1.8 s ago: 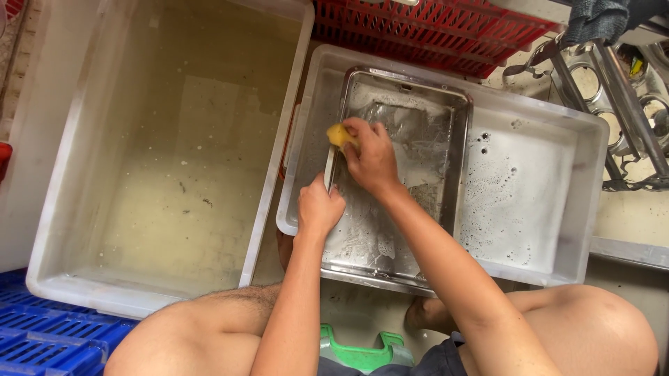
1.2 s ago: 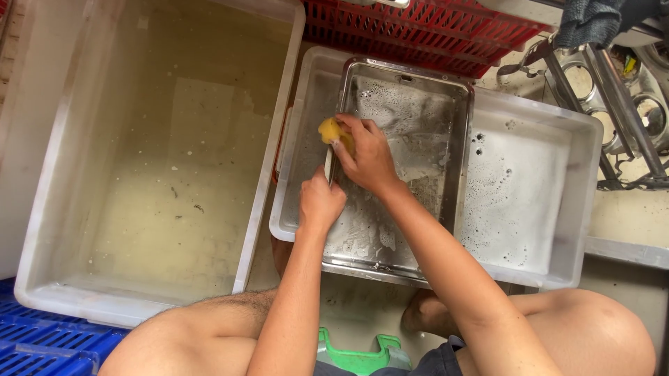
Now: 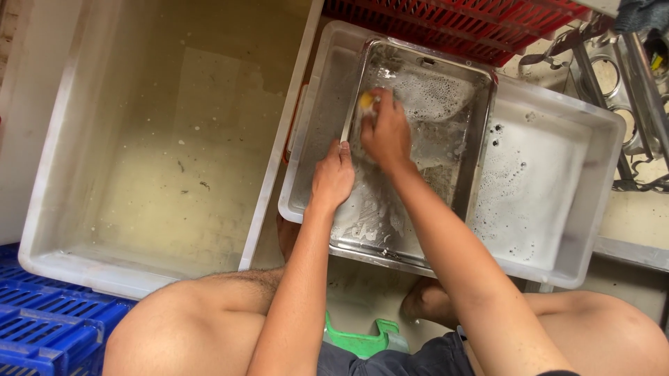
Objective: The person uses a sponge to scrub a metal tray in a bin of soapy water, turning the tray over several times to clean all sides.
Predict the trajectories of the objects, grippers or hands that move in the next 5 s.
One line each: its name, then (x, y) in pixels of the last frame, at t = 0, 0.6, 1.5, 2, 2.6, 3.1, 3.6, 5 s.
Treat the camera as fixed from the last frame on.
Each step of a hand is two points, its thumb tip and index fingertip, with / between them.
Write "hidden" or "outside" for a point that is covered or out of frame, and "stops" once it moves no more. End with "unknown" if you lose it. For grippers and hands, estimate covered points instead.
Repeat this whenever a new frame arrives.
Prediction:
yellow sponge: (369, 103) (348, 216) (367, 112) (387, 59) (454, 82) (433, 144) (417, 123) (349, 238)
left hand: (343, 143)/(348, 148) (344, 146)/(348, 147) (350, 141)/(342, 141) (346, 157)/(346, 143) (346, 158)/(347, 144) (350, 163)/(347, 147) (351, 164)/(347, 148) (353, 152)/(344, 151)
right hand: (365, 117)/(371, 94) (349, 224)/(350, 186) (373, 128)/(374, 102) (390, 80)/(398, 58) (449, 101)/(462, 79) (427, 163)/(444, 143) (421, 143)/(429, 114) (368, 245)/(352, 222)

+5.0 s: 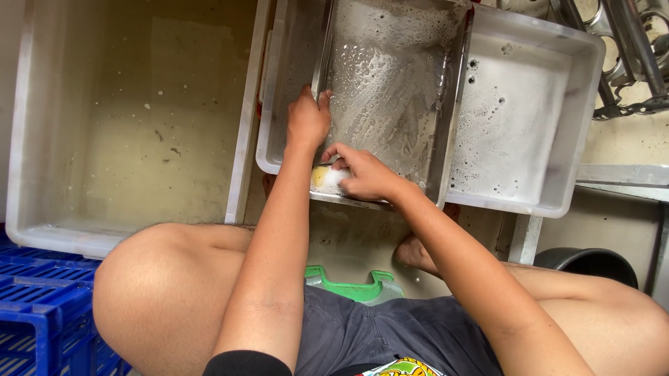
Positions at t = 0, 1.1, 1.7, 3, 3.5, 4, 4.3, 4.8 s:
yellow sponge: (326, 179) (384, 181) (398, 127) (421, 132) (432, 64) (404, 41) (362, 15) (418, 48)
right hand: (346, 183)/(328, 162) (407, 199)/(387, 164) (431, 150)/(407, 116) (420, 166)/(413, 121) (426, 90)/(424, 48) (399, 45)/(419, 1) (341, 46)/outside (403, 70)/(413, 27)

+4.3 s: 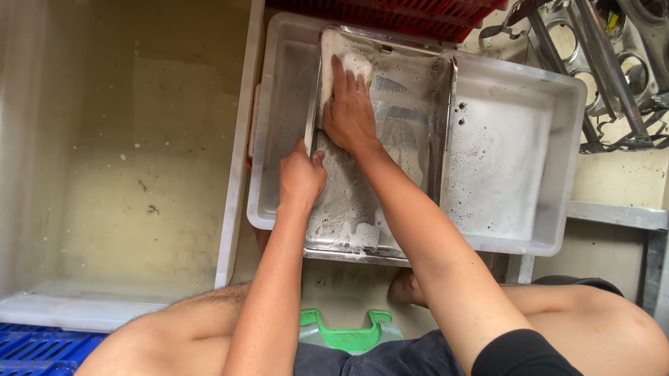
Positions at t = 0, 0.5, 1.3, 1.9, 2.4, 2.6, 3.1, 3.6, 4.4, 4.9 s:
yellow sponge: (353, 75) (411, 105) (341, 197) (335, 196) (383, 180) (344, 181) (389, 159) (399, 169) (405, 127) (361, 163)
left hand: (316, 154)/(310, 151) (317, 155)/(312, 151) (308, 138)/(316, 152) (312, 141)/(314, 152) stops
right hand: (333, 103)/(336, 58) (396, 125)/(404, 85) (342, 217)/(329, 170) (324, 225)/(333, 172) (363, 211)/(386, 148) (327, 214)/(344, 154) (373, 191)/(389, 130) (385, 179)/(396, 146) (383, 137)/(404, 106) (349, 188)/(351, 152)

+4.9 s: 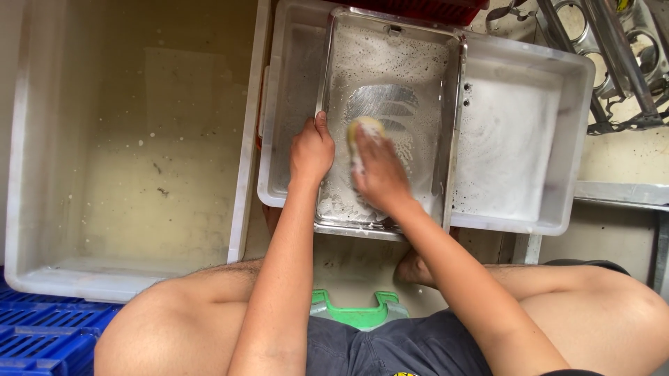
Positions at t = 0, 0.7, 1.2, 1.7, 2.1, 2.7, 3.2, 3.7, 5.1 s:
rectangular metal tray: (389, 125) (389, 126) (388, 125) (390, 127) (388, 128) (387, 127) (368, 156) (377, 156) (420, 170)
yellow sponge: (365, 139) (356, 139) (398, 95) (410, 102) (409, 115) (408, 67) (370, 89) (379, 97) (503, 151)
left hand: (321, 114)/(323, 130) (321, 113)/(322, 130) (324, 114)/(322, 131) (335, 127)/(320, 103) (377, 149)/(352, 119) (373, 141)/(356, 112) (308, 115)/(294, 81) (321, 104)/(317, 104) (357, 181)/(339, 174)
right hand: (353, 163)/(355, 128) (344, 164)/(341, 127) (376, 112)/(389, 77) (390, 122)/(404, 85) (388, 135)/(400, 102) (382, 87)/(397, 48) (354, 109)/(354, 77) (371, 111)/(372, 80) (476, 177)/(506, 141)

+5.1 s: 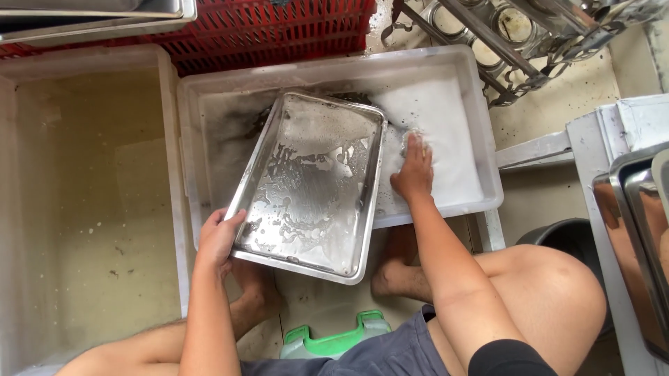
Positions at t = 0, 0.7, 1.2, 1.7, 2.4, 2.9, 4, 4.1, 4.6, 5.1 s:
rectangular metal tray: (311, 186) (293, 192) (296, 191) (284, 197) (261, 196) (252, 196) (262, 182) (262, 182) (258, 175) (290, 161)
yellow sponge: (412, 146) (407, 154) (392, 157) (397, 156) (279, 172) (278, 165) (301, 171) (304, 179) (283, 153) (337, 133)
left hand: (247, 211)/(240, 210) (204, 213)/(212, 209) (228, 233)/(218, 219) (206, 218)/(201, 209) (211, 181)/(203, 166) (231, 197)/(221, 162) (253, 200)/(250, 156) (247, 202)/(244, 159) (235, 198)/(228, 155) (239, 193)/(238, 155)
right hand: (397, 177)/(411, 137) (393, 172)/(402, 145) (383, 176)/(395, 144) (388, 172)/(402, 144) (279, 181)/(279, 153) (272, 168)/(286, 145) (288, 162)/(308, 153) (295, 154)/(310, 153) (262, 136)/(270, 144) (344, 108)/(336, 117)

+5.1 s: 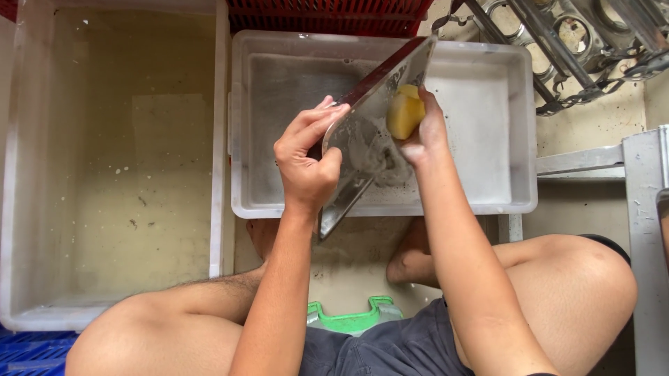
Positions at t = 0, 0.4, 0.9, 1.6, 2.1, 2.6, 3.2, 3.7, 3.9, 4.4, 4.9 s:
rectangular metal tray: (368, 131) (381, 143) (393, 148) (349, 163) (341, 152) (335, 141) (335, 135) (337, 135) (332, 130) (335, 131) (323, 135)
yellow sponge: (406, 112) (431, 134) (426, 193) (449, 202) (443, 148) (406, 133) (298, 141) (289, 130) (297, 148) (298, 159) (298, 162)
left hand: (327, 152)/(346, 111) (362, 160)/(398, 145) (279, 153)/(310, 157) (263, 162)/(280, 166) (267, 147)/(277, 151) (277, 144)/(289, 148) (269, 129)/(294, 134) (278, 139)/(295, 141) (280, 132)/(302, 136) (279, 139)/(297, 143) (262, 141)/(270, 134)
right hand: (423, 87)/(406, 96) (434, 108)/(429, 111) (439, 173)/(444, 177) (441, 177)/(459, 186) (436, 149)/(451, 135) (400, 124)/(410, 126) (296, 159)/(290, 143) (292, 149)/(285, 135) (299, 167)/(292, 155) (299, 177)/(294, 164) (297, 177)/(294, 163)

